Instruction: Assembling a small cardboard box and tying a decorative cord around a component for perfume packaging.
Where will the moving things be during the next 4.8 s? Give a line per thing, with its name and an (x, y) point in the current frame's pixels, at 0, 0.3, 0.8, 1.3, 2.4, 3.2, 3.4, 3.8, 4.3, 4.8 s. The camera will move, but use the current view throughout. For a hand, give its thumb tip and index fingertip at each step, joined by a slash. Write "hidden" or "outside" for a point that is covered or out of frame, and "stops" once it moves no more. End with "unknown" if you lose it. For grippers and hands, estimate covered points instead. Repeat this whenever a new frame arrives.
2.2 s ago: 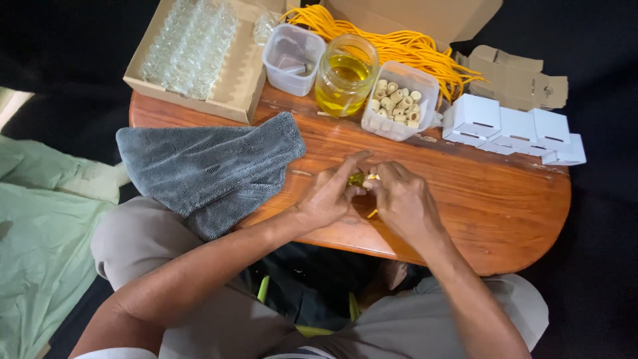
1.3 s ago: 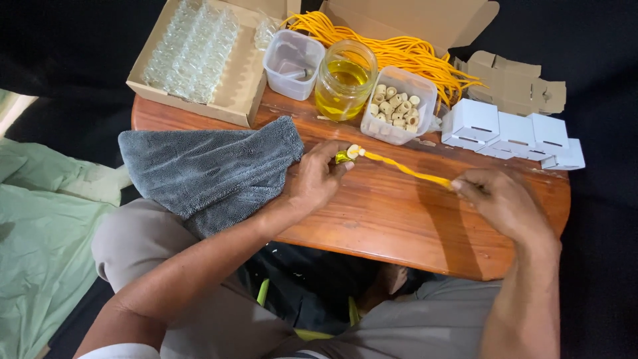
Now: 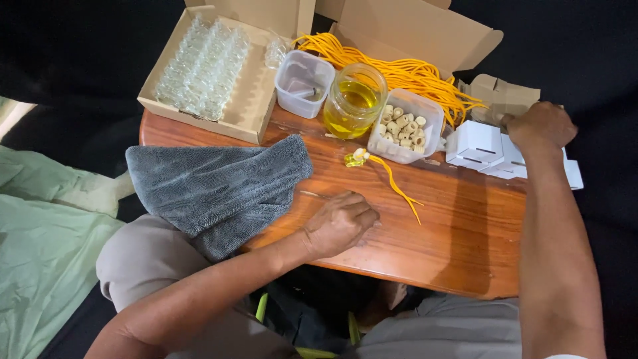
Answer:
small white and brown folding cardboard box: (508, 104) (511, 104) (511, 103) (516, 108) hidden (374, 234) (369, 234) (370, 229) (376, 241) (370, 264)
left hand: (375, 223)/(373, 220) (377, 274)/(397, 243) (370, 283)/(384, 267) (368, 285)/(397, 261) (383, 269)/(388, 248) (354, 227)/(357, 193) (350, 222)/(355, 196) (365, 250)/(369, 201) (347, 295)/(362, 224) (345, 257)/(354, 244)
right hand: (501, 119)/(542, 116) (501, 115)/(543, 121) (503, 113)/(568, 118) (511, 117)/(576, 110) unknown

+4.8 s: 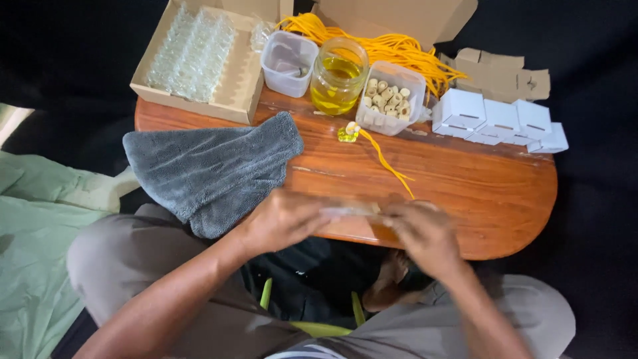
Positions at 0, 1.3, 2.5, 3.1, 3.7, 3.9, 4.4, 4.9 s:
small white and brown folding cardboard box: (351, 210) (360, 221) (357, 211) (357, 207) (363, 192) (369, 187) (373, 199) (372, 208)
left hand: (334, 218)/(342, 206) (321, 247)/(341, 210) (335, 221)/(331, 181) (330, 220)/(323, 177) (351, 177)/(355, 171) (343, 171)/(352, 145) (359, 186)/(365, 159) (358, 188)/(367, 166)
right hand: (390, 226)/(388, 212) (379, 255)/(384, 206) (370, 263)/(380, 189) (400, 210)/(404, 181) (390, 189)/(401, 159) (398, 183)/(410, 165) (408, 178)/(406, 176) (408, 177)/(406, 171)

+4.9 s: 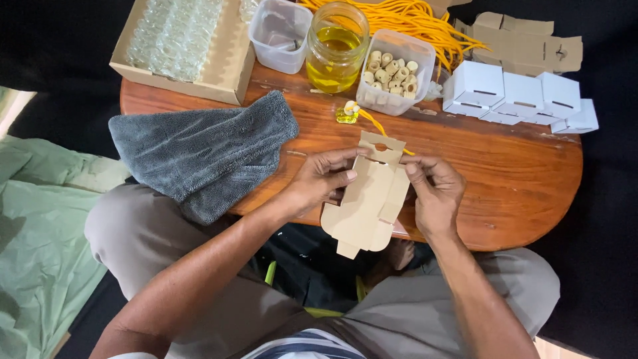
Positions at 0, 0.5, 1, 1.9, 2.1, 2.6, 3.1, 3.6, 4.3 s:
small white and brown folding cardboard box: (370, 196) (364, 204) (363, 207) (365, 207) (365, 209) (372, 205) (374, 200) (365, 208) (365, 165)
left hand: (355, 175)/(366, 151) (358, 177)/(363, 150) (361, 179)/(361, 153) (361, 177)/(364, 153) (360, 181)/(363, 155) (355, 179)/(358, 156) (363, 183)/(364, 157) (368, 187)/(364, 162) (329, 163)/(336, 142)
right hand: (410, 163)/(408, 156) (398, 166)/(395, 159) (400, 183)/(387, 158) (386, 176)/(384, 160) (391, 173)/(386, 165) (396, 173)/(398, 151) (365, 198)/(394, 142) (358, 232)/(371, 156) (372, 191)/(379, 178)

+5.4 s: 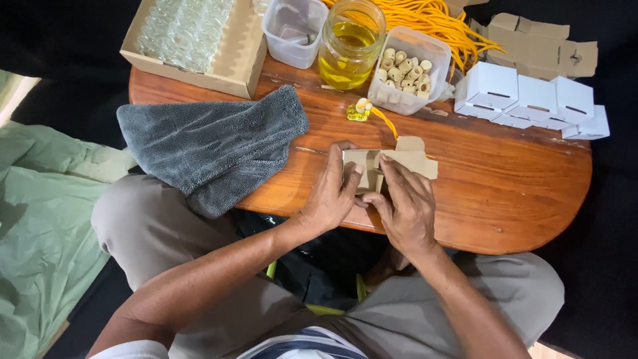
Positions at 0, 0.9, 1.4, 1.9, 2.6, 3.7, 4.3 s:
small perfume bottle with orange cord: (359, 111) (359, 111) (384, 99) (366, 180) (364, 185) (358, 185) (357, 186)
small white and brown folding cardboard box: (374, 172) (371, 183) (378, 177) (370, 189) (375, 182) (374, 175) (376, 174)
left hand: (352, 167)/(354, 149) (362, 163)/(365, 158) (361, 160)/(363, 156) (367, 161)/(371, 160) (369, 163)/(370, 156) (362, 157)/(365, 155) (360, 158)/(363, 155)
right hand: (362, 196)/(382, 158) (369, 129)/(368, 104) (390, 104)/(391, 90) (373, 180)/(368, 162) (418, 167)/(404, 157) (365, 176)/(364, 178) (355, 207)/(349, 197)

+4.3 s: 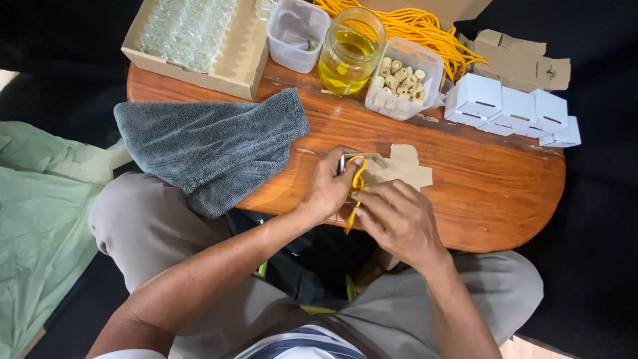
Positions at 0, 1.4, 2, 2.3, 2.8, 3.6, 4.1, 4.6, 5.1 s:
small white and brown folding cardboard box: (376, 175) (377, 176) (371, 179) (370, 183) (373, 178) (371, 189) (372, 191) (365, 189) (366, 187)
left hand: (358, 160)/(361, 157) (363, 161)/(368, 161) (365, 167)/(364, 156) (366, 166)/(365, 158) (361, 159)/(359, 155) (361, 169)/(361, 162) (358, 171)/(360, 162) (359, 174)/(363, 166) (357, 161)/(367, 158)
right hand: (358, 206)/(353, 196) (358, 200)/(355, 197) (397, 187)/(393, 167) (402, 179)/(397, 167) (400, 208)/(402, 167) (366, 219)/(386, 164) (368, 221)/(386, 166) (359, 214)/(372, 164) (357, 214)/(377, 161)

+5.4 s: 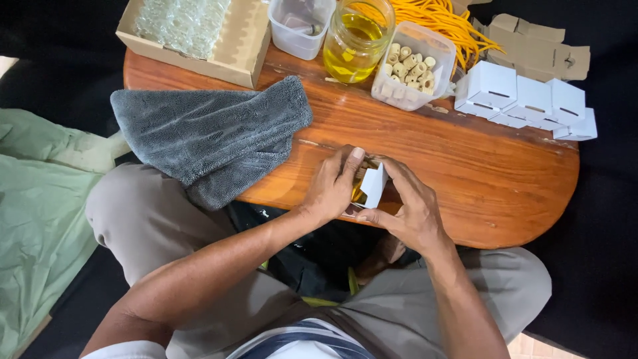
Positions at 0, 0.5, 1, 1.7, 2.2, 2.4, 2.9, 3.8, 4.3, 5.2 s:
small white and brown folding cardboard box: (369, 183) (371, 177) (360, 175) (362, 179) (361, 180) (361, 180) (360, 180) (356, 176) (366, 165) (371, 164)
left hand: (357, 151)/(366, 160) (359, 147)/(382, 148) (359, 149)/(379, 144) (359, 155)/(383, 152) (362, 152)/(385, 150) (362, 152)/(385, 149) (361, 153)/(382, 150) (354, 157)/(373, 146) (368, 155)/(370, 138) (361, 146)/(369, 135)
right hand: (359, 212)/(380, 156) (357, 202)/(390, 154) (341, 202)/(381, 153) (345, 202)/(365, 164) (344, 201)/(361, 163) (343, 202)/(359, 164) (342, 207)/(365, 173) (339, 197)/(354, 155) (348, 188)/(379, 128) (351, 195)/(378, 130)

